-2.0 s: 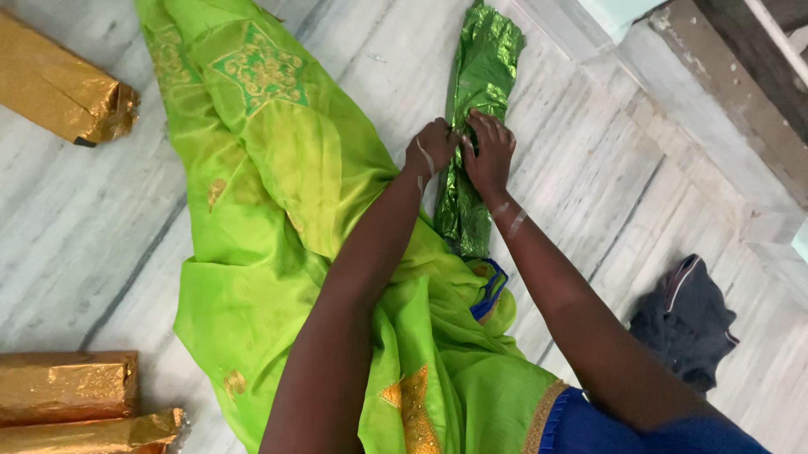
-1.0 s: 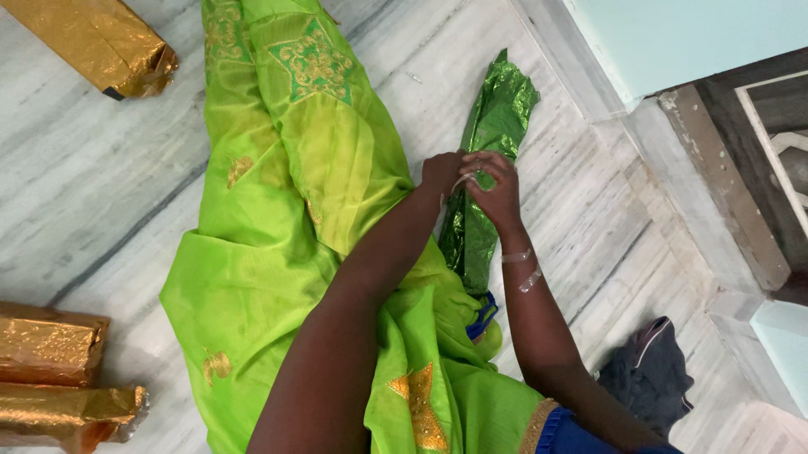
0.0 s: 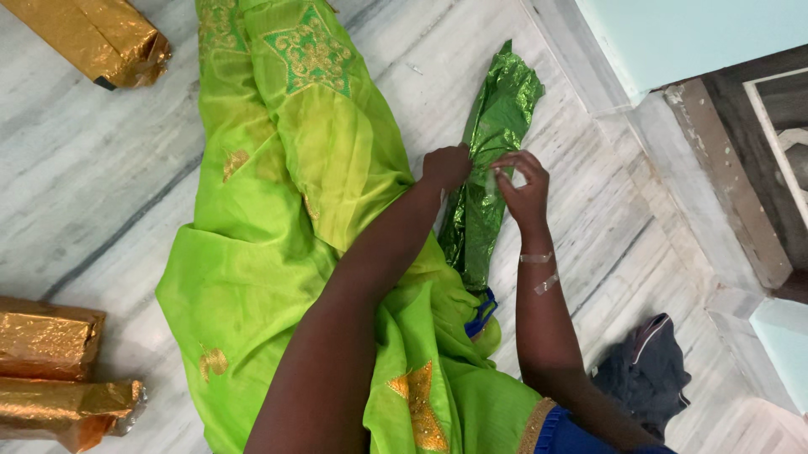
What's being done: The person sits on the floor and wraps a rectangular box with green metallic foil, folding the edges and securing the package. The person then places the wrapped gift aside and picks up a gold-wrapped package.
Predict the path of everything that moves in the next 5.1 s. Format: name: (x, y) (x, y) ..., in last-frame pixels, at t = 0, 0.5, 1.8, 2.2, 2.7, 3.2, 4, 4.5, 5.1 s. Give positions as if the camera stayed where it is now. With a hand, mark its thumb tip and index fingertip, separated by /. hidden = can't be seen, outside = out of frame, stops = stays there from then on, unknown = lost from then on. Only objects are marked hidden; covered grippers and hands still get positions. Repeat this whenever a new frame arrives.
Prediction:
right hand: (499, 169)/(496, 165) (485, 140)/(486, 144) (485, 139)/(480, 141) (497, 143)/(493, 144) (481, 147)/(482, 151) (481, 141)/(482, 150) (478, 142)/(486, 156) (483, 152)/(517, 154) (488, 180)/(507, 157)

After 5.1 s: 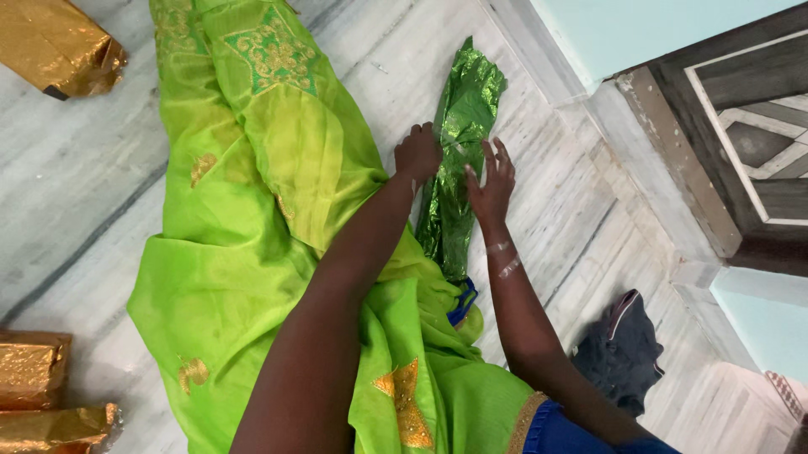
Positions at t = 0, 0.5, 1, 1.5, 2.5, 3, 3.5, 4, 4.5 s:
green foil-wrapped box: (458, 158) (461, 169) (463, 163) (459, 156) (476, 146) (472, 146) (472, 159) (459, 171) (449, 171)
left hand: (439, 147)/(430, 130) (417, 178)/(414, 174) (416, 208)/(420, 201) (433, 195)/(459, 184) (451, 187)/(485, 171) (457, 176)/(478, 155) (447, 159)/(454, 138) (444, 151)/(442, 134) (422, 132)/(424, 126)
right hand: (467, 167)/(484, 142) (485, 193)/(498, 175) (494, 216)/(482, 211) (467, 230)/(471, 222) (527, 202)/(514, 199) (493, 194)/(511, 172) (497, 189)/(506, 176) (470, 198)/(478, 188) (493, 218)/(513, 207)

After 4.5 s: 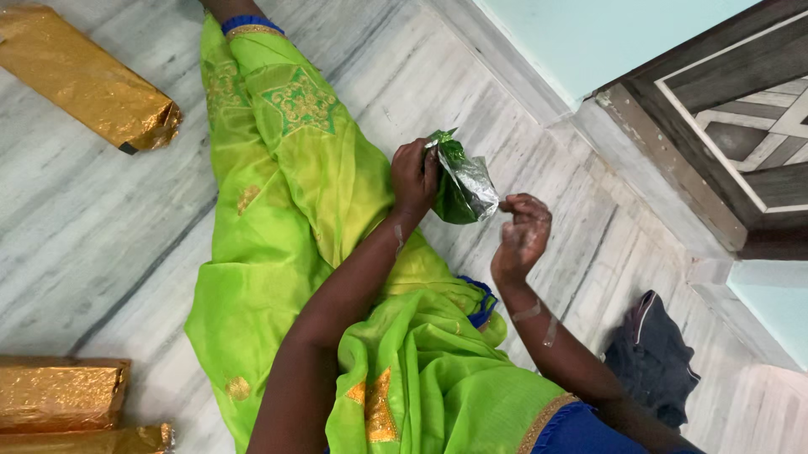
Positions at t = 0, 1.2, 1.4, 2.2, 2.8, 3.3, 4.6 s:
green foil-wrapped box: (460, 183) (437, 195) (437, 197) (442, 198) (446, 193) (442, 190) (441, 187)
left hand: (432, 152)/(434, 146) (421, 152)/(422, 166) (369, 140)/(360, 134) (395, 218)/(368, 193) (391, 216)/(381, 200) (401, 245)/(368, 208) (384, 240)/(392, 219)
right hand: (503, 220)/(522, 208) (413, 243)/(406, 233) (410, 245)/(403, 238) (407, 264)/(408, 251) (402, 232)/(404, 222) (391, 234)/(406, 194) (399, 222)/(391, 218)

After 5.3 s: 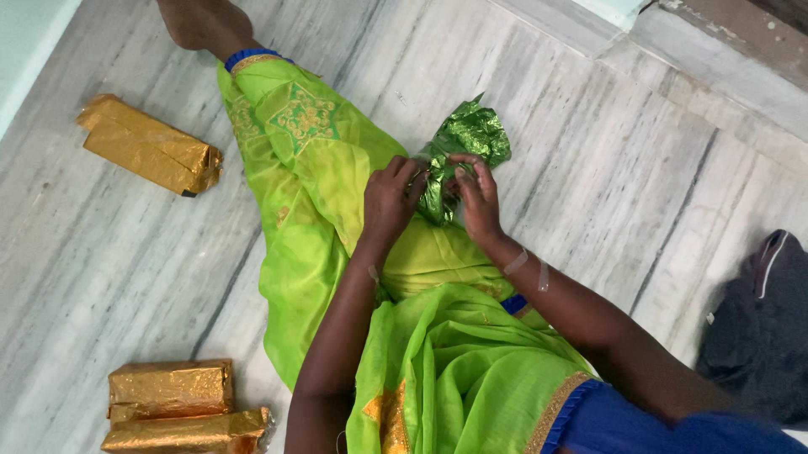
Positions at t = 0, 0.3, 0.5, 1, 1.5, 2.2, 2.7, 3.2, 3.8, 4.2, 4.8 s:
left hand: (426, 177)/(423, 168) (432, 183)/(431, 173) (430, 185)/(427, 169) (427, 185)/(422, 168) (428, 216)/(428, 200) (446, 200)/(431, 194) (454, 196)/(433, 194) (447, 197)/(448, 190) (448, 193)/(452, 191) (451, 194)/(454, 192) (449, 181)/(452, 174)
right hand: (456, 176)/(453, 158) (446, 215)/(453, 173) (436, 224)/(446, 176) (441, 220)/(441, 191) (452, 214)/(453, 201) (464, 201)/(469, 188) (467, 203)/(478, 179) (459, 209)/(475, 170) (413, 252)/(402, 241) (414, 258)/(415, 252) (477, 198)/(477, 196)

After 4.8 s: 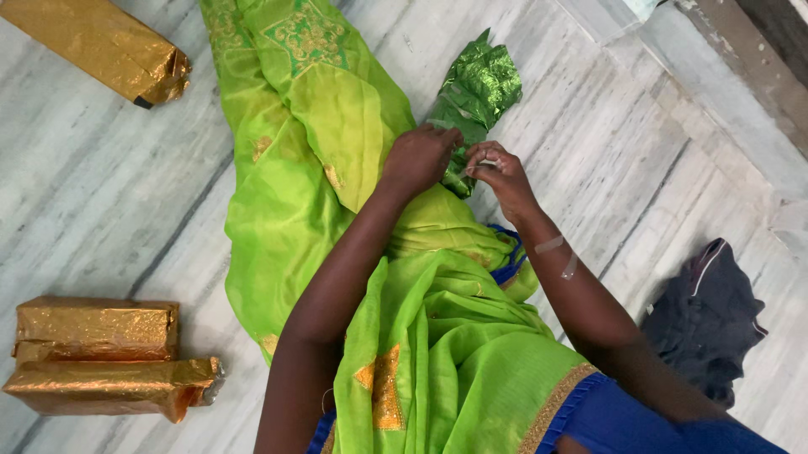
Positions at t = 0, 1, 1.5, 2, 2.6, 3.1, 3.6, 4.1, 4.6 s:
green foil-wrapped box: (470, 111) (474, 109) (474, 110) (473, 109) (477, 109) (485, 105) (486, 102) (486, 102) (495, 79)
left hand: (450, 150)/(454, 143) (458, 161)/(451, 155) (454, 160)/(450, 160) (455, 169)/(451, 160) (457, 170)/(452, 160) (438, 164)/(450, 148) (447, 166)/(453, 151) (446, 169)/(454, 154) (449, 155)/(457, 139)
right hand: (473, 171)/(474, 170) (468, 163)/(471, 158) (475, 163)/(477, 161) (463, 165)/(467, 162) (462, 169)/(466, 159) (470, 163)/(492, 148) (464, 203)/(468, 178) (466, 210)/(455, 185) (476, 176)/(477, 159)

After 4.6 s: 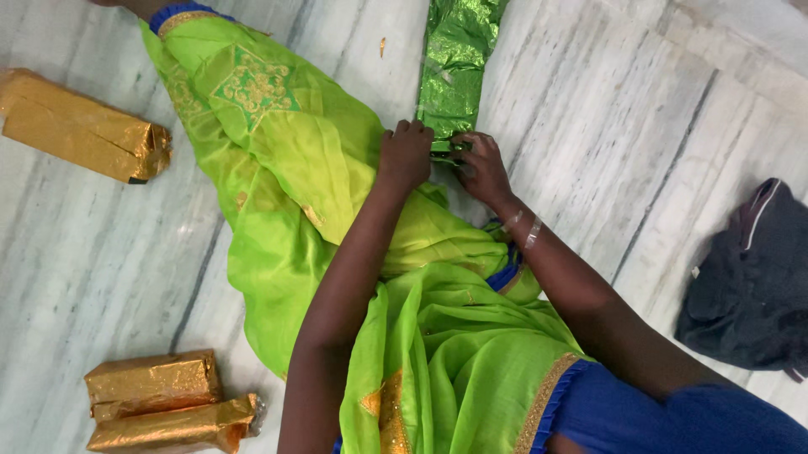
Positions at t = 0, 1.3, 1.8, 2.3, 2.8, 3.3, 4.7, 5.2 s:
green foil-wrapped box: (453, 69) (461, 56) (463, 55) (462, 49) (453, 51) (451, 42) (480, 67) (468, 103)
left hand: (422, 157)/(426, 139) (454, 134)/(454, 129) (455, 118)/(455, 118) (449, 125)/(443, 95) (421, 90)/(400, 80) (426, 94)/(408, 83) (437, 130)/(436, 96) (445, 126)/(441, 92)
right hand: (455, 172)/(452, 155) (466, 143)/(469, 136) (462, 144)/(469, 131) (467, 146)/(455, 141) (477, 126)/(474, 109) (438, 144)/(441, 116) (499, 64)/(501, 41) (507, 83)/(518, 62)

